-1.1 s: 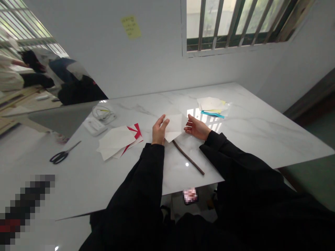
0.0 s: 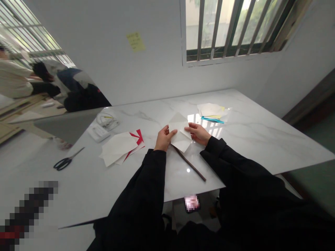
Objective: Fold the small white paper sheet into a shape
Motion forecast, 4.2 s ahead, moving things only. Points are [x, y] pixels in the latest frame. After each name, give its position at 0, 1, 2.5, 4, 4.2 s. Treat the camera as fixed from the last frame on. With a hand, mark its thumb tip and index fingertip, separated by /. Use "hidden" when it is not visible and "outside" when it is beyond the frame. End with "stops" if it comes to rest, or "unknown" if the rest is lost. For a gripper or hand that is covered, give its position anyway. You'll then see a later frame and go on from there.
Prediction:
right hand: [184, 128]/[184, 126] [183, 132]/[183, 127] [181, 135]/[181, 130] [182, 129]/[186, 135] [182, 129]/[188, 137]

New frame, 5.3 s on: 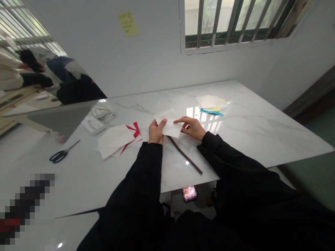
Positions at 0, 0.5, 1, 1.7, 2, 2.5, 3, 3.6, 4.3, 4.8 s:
left hand: [168, 118]/[164, 116] [169, 119]/[165, 117] [168, 119]/[165, 117] [173, 120]/[170, 119] [174, 121]/[172, 120] [175, 120]/[174, 116] [176, 123]/[174, 118] [175, 123]/[173, 120] [173, 121]/[169, 117] [174, 121]/[170, 118]
right hand: [180, 129]/[173, 121] [176, 130]/[174, 128] [176, 128]/[175, 127] [178, 123]/[177, 122] [179, 123]/[179, 120] [180, 122]/[181, 114] [181, 122]/[181, 112] [181, 123]/[181, 112] [179, 120]/[182, 125] [179, 121]/[183, 125]

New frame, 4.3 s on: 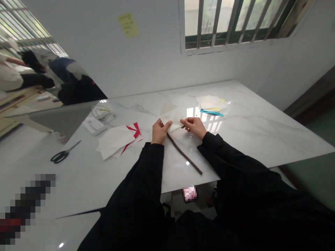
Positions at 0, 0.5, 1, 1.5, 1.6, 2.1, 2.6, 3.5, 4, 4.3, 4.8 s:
small white paper sheet: [172, 119] [172, 120] [175, 120] [175, 121] [175, 121] [175, 120] [175, 121] [176, 121] [177, 119] stops
left hand: [173, 121]/[170, 117] [174, 122]/[170, 118] [178, 124]/[175, 120] [178, 124]/[174, 120] [178, 124]/[174, 120] [177, 123]/[174, 120] [176, 122]/[174, 120] [178, 123]/[175, 122] [179, 124]/[177, 120] stops

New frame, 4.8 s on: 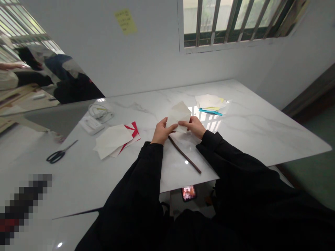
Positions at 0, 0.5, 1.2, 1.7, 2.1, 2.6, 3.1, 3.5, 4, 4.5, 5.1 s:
small white paper sheet: [178, 117] [182, 117] [181, 119] [180, 120] [178, 120] [176, 121] [174, 123] [174, 122] [173, 122] [165, 117] [168, 115]
left hand: [179, 125]/[175, 119] [175, 120]/[170, 120] [168, 116]/[165, 120] [176, 121]/[174, 119] [178, 122]/[175, 120] [176, 122]/[173, 119] [176, 122]/[173, 118] [177, 122]/[174, 118] [176, 123]/[173, 120] [165, 118]/[160, 115] [168, 116]/[164, 113]
right hand: [178, 123]/[179, 123] [180, 119]/[182, 118] [180, 120]/[182, 119] [178, 122]/[180, 121] [176, 124]/[178, 123] [182, 118]/[182, 109] [179, 119]/[173, 119] [180, 122]/[174, 119] [180, 122]/[174, 120] [196, 106]/[193, 106] [191, 118]/[191, 118]

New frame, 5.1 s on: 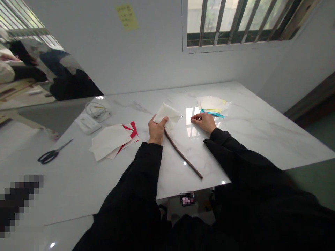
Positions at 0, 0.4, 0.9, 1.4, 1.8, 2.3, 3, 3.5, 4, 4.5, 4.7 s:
small white paper sheet: [169, 116] [173, 119] [174, 121] [174, 121] [174, 122] [175, 123] [176, 125] stops
left hand: [169, 117]/[164, 114] [173, 119]/[169, 117] [174, 121]/[170, 119] [175, 121]/[172, 119] [176, 123]/[172, 121] [176, 123]/[173, 122] [178, 125]/[175, 122] stops
right hand: [192, 120]/[192, 119] [191, 118]/[192, 119] [188, 120]/[190, 121] [187, 119]/[189, 119] [188, 117]/[188, 117] [183, 123]/[183, 124] [182, 124]/[182, 125] [181, 124]/[182, 125] stops

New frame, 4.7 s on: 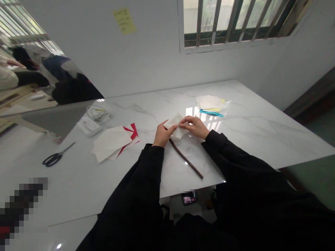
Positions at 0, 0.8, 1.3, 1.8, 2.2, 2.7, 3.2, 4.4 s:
right hand: [179, 126]/[179, 126] [179, 125]/[180, 126] [179, 124]/[180, 125] [179, 123]/[183, 121] [178, 123]/[181, 118] [179, 123]/[181, 122] stops

